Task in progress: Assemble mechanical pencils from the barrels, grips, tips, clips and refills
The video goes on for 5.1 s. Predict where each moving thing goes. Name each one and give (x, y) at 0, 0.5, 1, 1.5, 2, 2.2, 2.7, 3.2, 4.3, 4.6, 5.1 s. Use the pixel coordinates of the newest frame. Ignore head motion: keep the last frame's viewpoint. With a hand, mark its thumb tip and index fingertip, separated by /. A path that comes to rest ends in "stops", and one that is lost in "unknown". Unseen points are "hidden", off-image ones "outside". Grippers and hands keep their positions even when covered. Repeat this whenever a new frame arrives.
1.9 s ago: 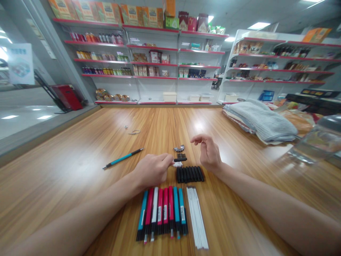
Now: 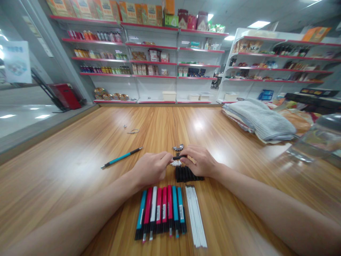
left hand: (167, 162)/(167, 164) (166, 163)/(167, 164) (167, 163)/(167, 164) (166, 162)/(167, 163) (169, 165)/(167, 166) (169, 164)/(168, 166) (171, 166)/(168, 168) (174, 167)/(172, 163) (167, 163)/(167, 165) (163, 163)/(169, 163) (171, 161)/(164, 166)
right hand: (183, 161)/(181, 158) (182, 160)/(181, 157) (182, 160)/(181, 160) (181, 161)/(181, 157) (181, 166)/(185, 166) (182, 166)/(186, 165) (183, 168)/(187, 167) (182, 167)/(185, 165) (185, 160)/(191, 164) (184, 160)/(182, 156) (184, 159)/(188, 160)

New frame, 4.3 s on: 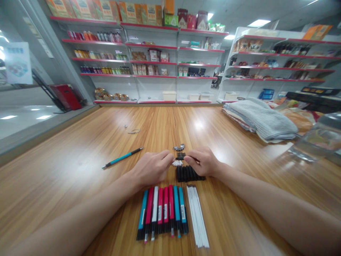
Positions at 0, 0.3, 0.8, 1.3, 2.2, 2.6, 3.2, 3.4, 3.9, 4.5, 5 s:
black pen grip: (180, 159) (180, 157) (180, 158) (181, 156) (180, 158) (180, 157) (180, 158) (180, 160) (181, 160) (180, 160) (193, 137)
left hand: (168, 163)/(168, 164) (164, 162)/(170, 162) (172, 161)/(165, 166) (169, 162)/(175, 157) (173, 165)/(167, 167) (171, 163)/(171, 162) (172, 164)/(174, 160) (173, 165)/(172, 163) (173, 165)/(174, 161) (169, 161)/(175, 154) (173, 165)/(174, 161)
right hand: (186, 159)/(192, 163) (185, 160)/(183, 156) (185, 158)/(189, 159) (185, 157)/(190, 160) (185, 160)/(184, 158) (186, 159)/(187, 159) (184, 160)/(182, 156) (184, 163)/(185, 160) (185, 163)/(189, 163) (186, 160)/(189, 162) (197, 139)/(196, 139)

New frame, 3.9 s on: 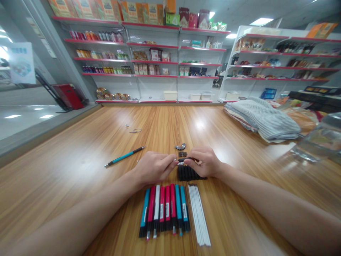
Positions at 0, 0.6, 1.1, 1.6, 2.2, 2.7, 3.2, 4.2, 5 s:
black pen grip: (182, 160) (182, 159) (194, 137) (212, 153) (206, 173) stops
left hand: (175, 165)/(175, 161) (170, 161)/(176, 154) (174, 164)/(175, 161) (173, 164)/(173, 163) (171, 163)/(173, 161) (171, 163)/(173, 161) (171, 162)/(173, 160) (170, 163)/(174, 159) (180, 170)/(193, 158)
right hand: (186, 162)/(190, 163) (188, 160)/(190, 161) (199, 138)/(198, 138) (215, 153)/(211, 153) (208, 173)/(214, 175) (205, 171)/(213, 176) (205, 169)/(210, 173) (208, 170)/(209, 174) (180, 176)/(184, 175)

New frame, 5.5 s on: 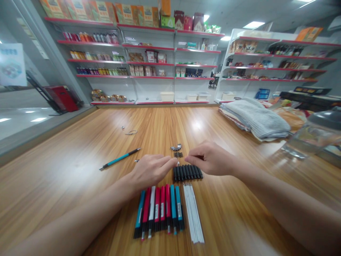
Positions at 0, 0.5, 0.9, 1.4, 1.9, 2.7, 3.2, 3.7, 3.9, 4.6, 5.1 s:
white pen barrel with black end: (137, 161) (133, 162) (132, 163) (131, 163) (131, 163) (131, 163) (134, 162) (138, 162) (136, 162) hidden hidden
white ink refill: hidden hidden hidden hidden hidden hidden hidden hidden (177, 158) (209, 181) (211, 207)
small metal spring: (187, 156) (189, 148) (187, 152) (185, 155) (184, 155) (184, 155) hidden hidden hidden (182, 155) (182, 155)
left hand: (171, 166)/(175, 164) (164, 159)/(167, 158) (164, 159)/(167, 158) (164, 158)/(167, 158) (165, 158)/(167, 158) (164, 158)/(166, 158) (166, 163)/(175, 151) (171, 168)/(178, 154) (168, 164)/(175, 159) (166, 160)/(165, 162) (165, 160)/(165, 162)
right hand: (188, 158)/(200, 166) (193, 148)/(189, 149) (191, 151)/(186, 153) (190, 155)/(188, 156) (189, 155)/(185, 156) (188, 155)/(185, 155) (186, 159)/(182, 155) (181, 167)/(177, 167) (184, 160)/(182, 160) (207, 163)/(209, 165) (208, 181)/(209, 181)

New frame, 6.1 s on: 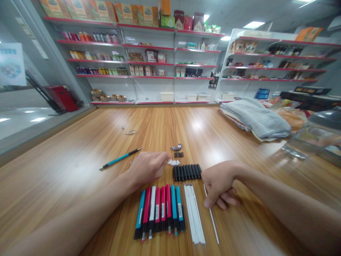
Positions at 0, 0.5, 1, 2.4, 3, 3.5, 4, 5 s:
white pen barrel with black end: hidden hidden hidden hidden hidden (158, 143) (168, 148) (179, 155)
white ink refill: (211, 213) (204, 212) (200, 212) stops
left hand: (166, 160)/(163, 163) (166, 160)/(163, 163) (167, 160)/(163, 163) (164, 154)/(166, 157) (158, 149)/(166, 147) (160, 146)/(162, 141) (164, 150)/(162, 148) (171, 159)/(172, 159)
right hand: (208, 211)/(225, 211) (209, 210)/(224, 210) (203, 207)/(224, 209) (208, 176)/(222, 181) (201, 140)/(205, 148) (194, 147)/(198, 155) (193, 148)/(193, 151) (187, 158)/(186, 153)

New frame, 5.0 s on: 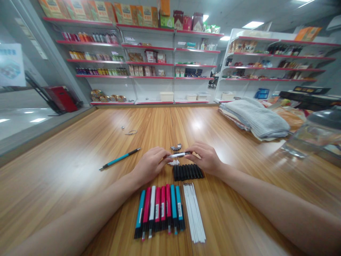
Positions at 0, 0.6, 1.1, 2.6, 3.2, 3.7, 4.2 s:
white pen barrel with black end: (178, 155) (167, 142) (179, 155) (127, 199) (129, 208) (130, 213) (135, 211)
left hand: (171, 159)/(172, 159) (165, 151)/(168, 154) (171, 159)/(173, 160) (124, 186)/(121, 186) (136, 191)/(134, 188) (135, 193)/(133, 194) (130, 198)/(137, 194)

